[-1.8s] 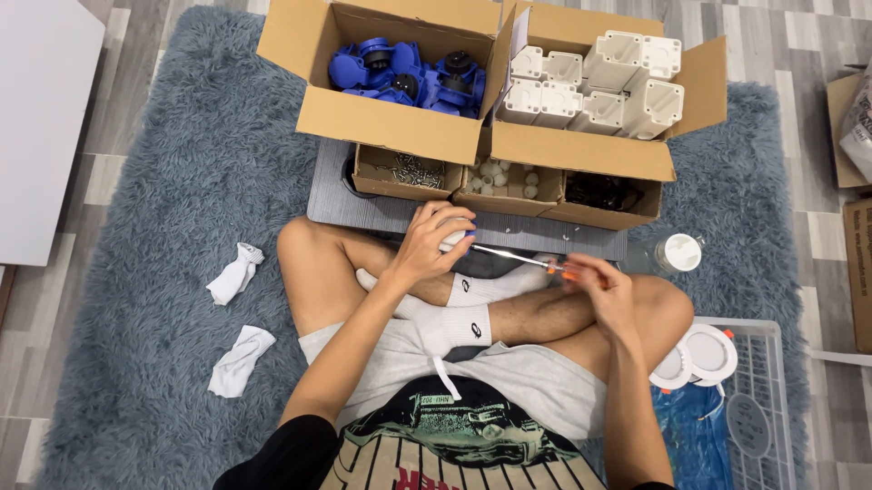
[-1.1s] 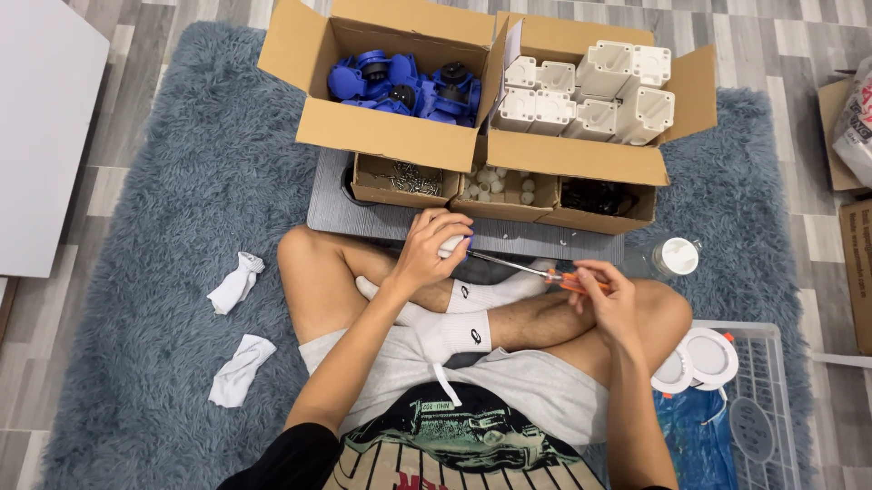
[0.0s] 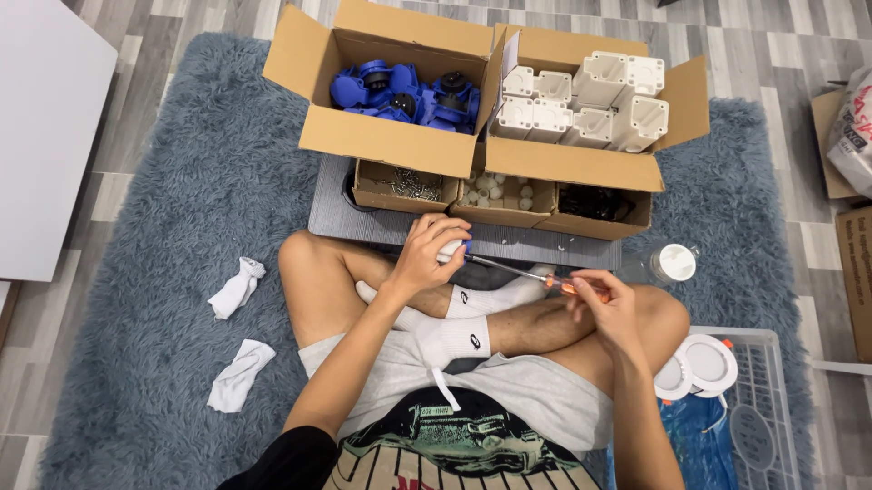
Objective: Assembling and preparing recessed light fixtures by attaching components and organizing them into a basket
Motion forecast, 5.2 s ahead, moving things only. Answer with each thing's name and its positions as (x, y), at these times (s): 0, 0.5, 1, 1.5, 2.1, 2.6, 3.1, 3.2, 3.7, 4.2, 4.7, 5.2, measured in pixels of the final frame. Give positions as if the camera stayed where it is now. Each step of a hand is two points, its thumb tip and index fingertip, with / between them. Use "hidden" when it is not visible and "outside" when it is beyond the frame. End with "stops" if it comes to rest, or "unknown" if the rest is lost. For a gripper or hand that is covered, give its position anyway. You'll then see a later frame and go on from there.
orange-handled screwdriver: (541, 278) (543, 277) (544, 275) (544, 274) (548, 273) (551, 265) (550, 262) (549, 262) (547, 270) stops
white socket housing: (448, 250) (449, 250) (448, 250) (449, 250) (447, 247) (449, 241) (447, 240) (446, 240) (449, 240) (452, 233) stops
left hand: (465, 246)/(469, 239) (465, 253)/(470, 239) (461, 260)/(470, 237) (463, 259)/(473, 237) (468, 253)/(473, 234) (428, 191)/(420, 191) (459, 255)/(460, 222) (459, 259)/(461, 223) (461, 259)/(467, 242) (469, 252)/(467, 244) stops
right hand: (574, 282)/(573, 273) (575, 281)/(576, 269) (572, 287)/(579, 269) (575, 287)/(575, 277) (589, 276)/(581, 273) (595, 274)/(585, 269) (596, 280)/(592, 267) (596, 279)/(591, 267) (595, 280)/(588, 272) (591, 278)/(585, 271) (580, 282)/(578, 269) (583, 265)/(575, 266)

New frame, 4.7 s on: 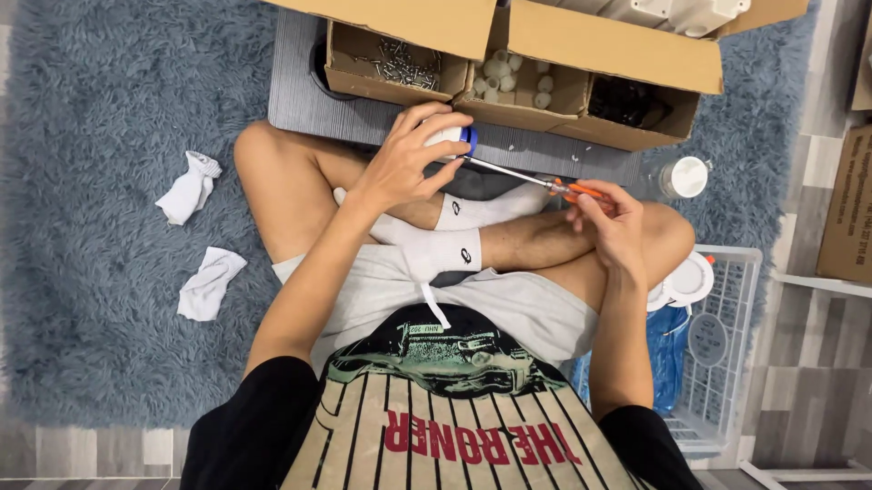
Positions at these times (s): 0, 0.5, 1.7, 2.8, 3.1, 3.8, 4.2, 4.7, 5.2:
orange-handled screwdriver: (537, 180) (545, 179) (555, 172) (551, 177) (545, 181) (545, 183) (542, 187) (542, 187) (530, 185)
left hand: (463, 156)/(468, 151) (459, 154)/(467, 143) (471, 146)/(473, 140) (453, 163)/(464, 130) (458, 165)/(465, 143) (460, 159)/(460, 150) (461, 159)/(463, 150) (458, 159)/(467, 152) (452, 167)/(451, 158)
right hand: (581, 196)/(581, 181) (588, 176)/(578, 176) (591, 184)/(590, 171) (601, 188)/(593, 176) (595, 190)/(587, 179) (593, 190)/(583, 181) (577, 195)/(571, 184) (576, 189)/(573, 180) (574, 184)/(573, 181)

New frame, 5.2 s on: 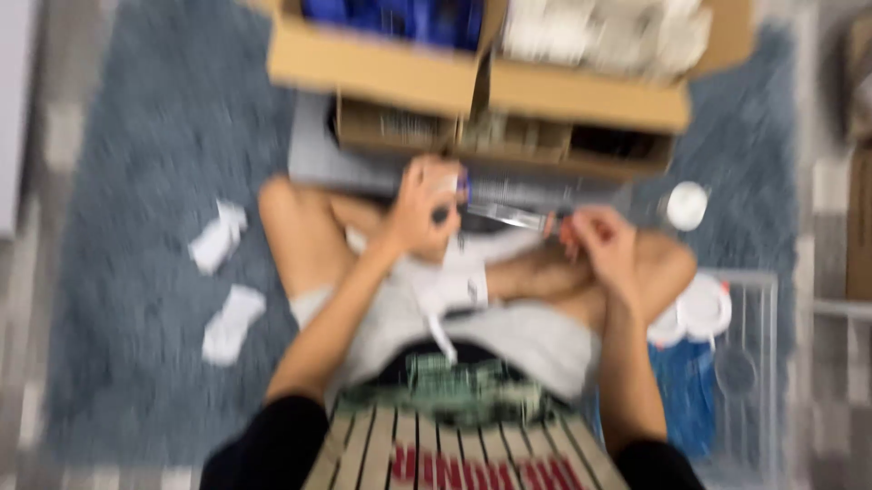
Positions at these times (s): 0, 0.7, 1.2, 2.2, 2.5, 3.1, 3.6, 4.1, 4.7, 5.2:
orange-handled screwdriver: (531, 222) (538, 220) (530, 239) (491, 303) (491, 304) (499, 301) (499, 301) (499, 301) (499, 322) (489, 296)
blue socket cap with black core: (463, 186) (457, 183) (466, 181) (454, 184) (448, 179) (477, 267) (430, 243) (414, 238) (389, 247) (401, 260)
left hand: (457, 208)/(456, 200) (464, 202)/(456, 194) (433, 163)/(434, 163) (441, 208)/(463, 186) (446, 203)/(463, 176) (482, 291)/(482, 264) (447, 265)/(420, 240) (413, 242)/(411, 221) (366, 239)/(397, 232) (404, 240)/(419, 246)
right hand: (573, 219)/(573, 217) (595, 222)/(585, 225) (575, 234)/(564, 237) (505, 291)/(496, 278) (505, 287)/(496, 274) (496, 256)/(487, 247) (628, 207)/(623, 204) (532, 272)/(529, 260) (507, 339)/(510, 321) (510, 318)/(514, 305)

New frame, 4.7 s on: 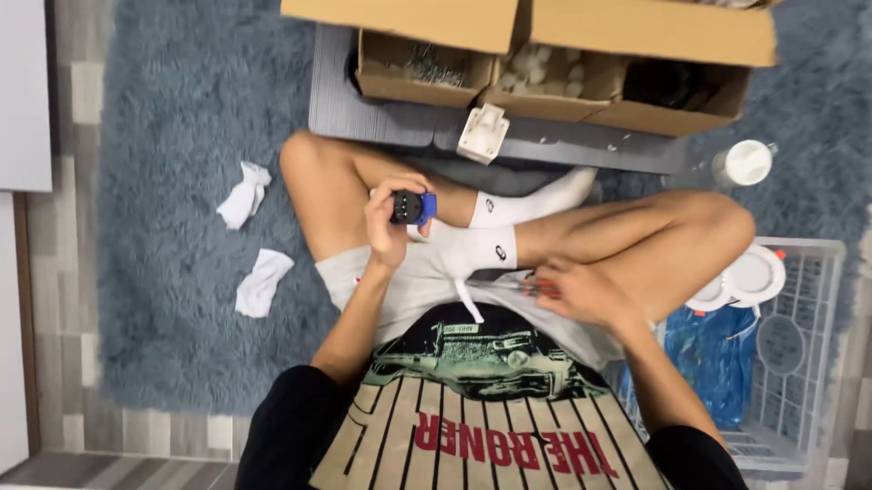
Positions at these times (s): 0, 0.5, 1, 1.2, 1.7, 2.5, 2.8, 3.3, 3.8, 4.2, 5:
orange-handled screwdriver: (529, 284) (519, 258) (512, 262) (503, 255) (501, 257) (502, 255) (506, 255) (510, 263) (514, 268) (512, 271) (520, 275)
blue socket cap with black core: (413, 208) (426, 221) (426, 218) (423, 210) (422, 203) (426, 197) (432, 195) (437, 200) (445, 201) (449, 200) (449, 209)
left hand: (389, 200)/(421, 192) (428, 200)/(445, 206) (452, 204)/(442, 214) (448, 194)/(440, 211) (443, 183)/(442, 199) (453, 182)/(446, 197) (456, 184)/(444, 195) (457, 187)/(447, 197) (467, 191)/(454, 200) (474, 192)/(459, 204) (467, 231)/(470, 187)
right hand: (537, 302)/(539, 283) (540, 281)/(546, 268) (539, 280)/(535, 275) (525, 279)/(521, 270) (519, 280)/(515, 266) (520, 275)/(510, 269) (522, 278)/(524, 258) (526, 291)/(523, 272) (530, 293)/(530, 273) (528, 282)/(513, 292) (531, 285)/(531, 276)

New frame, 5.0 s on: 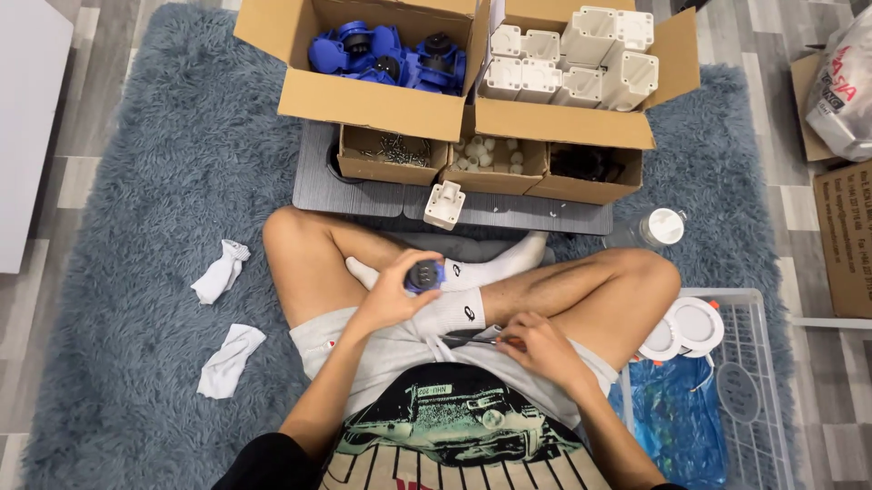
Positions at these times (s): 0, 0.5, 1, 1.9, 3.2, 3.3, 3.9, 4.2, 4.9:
orange-handled screwdriver: (490, 339) hidden hidden hidden (508, 315) stops
blue socket cap with black core: (424, 276) (467, 301) (469, 314) hidden hidden hidden hidden hidden hidden
white downlight trim ring: (695, 323) (695, 323) (695, 323) (695, 323) (695, 323) (695, 323) (742, 319) (529, 298) (447, 296)
white diffuser disc: (695, 323) (695, 323) (695, 323) (695, 323) (695, 323) (695, 323) (741, 319) (526, 294) (473, 259)
metal downlight body with orange clips: hidden hidden hidden hidden hidden hidden hidden (553, 330) (462, 323)
left hand: (440, 296)/(442, 257) (461, 282)/(482, 288) (453, 281)/(475, 300) (433, 150)/(429, 134) unknown
right hand: (502, 350)/(501, 341) (457, 321)/(473, 277) (472, 340)/(480, 294) (492, 319)/(509, 277) (695, 342)/(711, 333) (697, 336)/(714, 338) (756, 326)/(782, 327) (534, 321)/(537, 317) (452, 304)/(461, 267)

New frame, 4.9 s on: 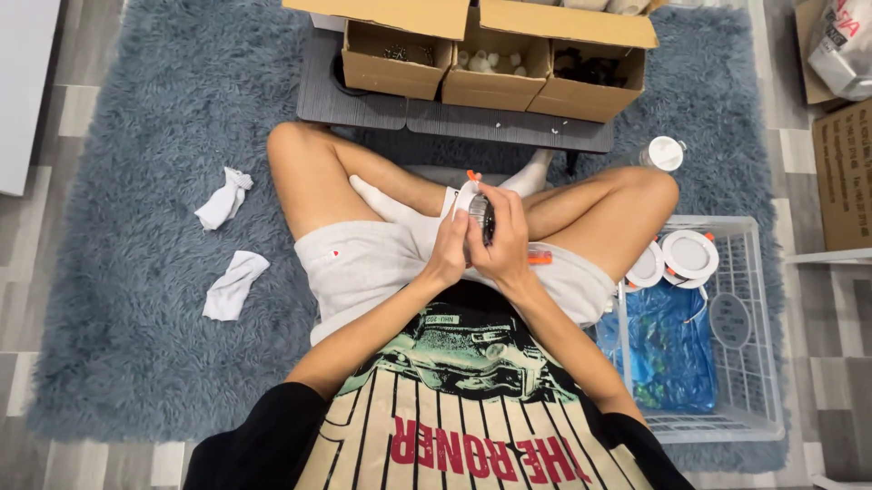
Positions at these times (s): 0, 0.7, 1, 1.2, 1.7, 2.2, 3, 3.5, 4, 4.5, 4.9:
white downlight trim ring: (463, 211) (442, 168) (444, 130) (427, 34) outside outside stops
white diffuser disc: (483, 188) (441, 168) (458, 137) (508, 77) (509, 55) stops
metal downlight body with orange clips: (482, 219) (510, 196) (497, 178) (532, 130) (540, 131) (568, 115) outside outside outside outside hidden
white downlight with orange clips: (689, 255) (689, 255) (689, 255) (689, 255) (689, 255) (689, 255) (689, 255) (693, 249) (708, 253) (515, 199) (494, 195)
left hand: (462, 210)/(475, 179) (415, 153)/(422, 147) (437, 116)/(447, 112) (424, 35)/(436, 22) unknown
right hand: (469, 218)/(477, 184) (511, 182)/(500, 151) (496, 164)/(473, 142) (543, 114)/(517, 90) (553, 101)/(535, 90) (572, 116)/(577, 101) (748, 209)/(751, 211) (657, 254)/(688, 261) (720, 258)/(741, 257) (537, 225)/(554, 189) (493, 202)/(503, 163)

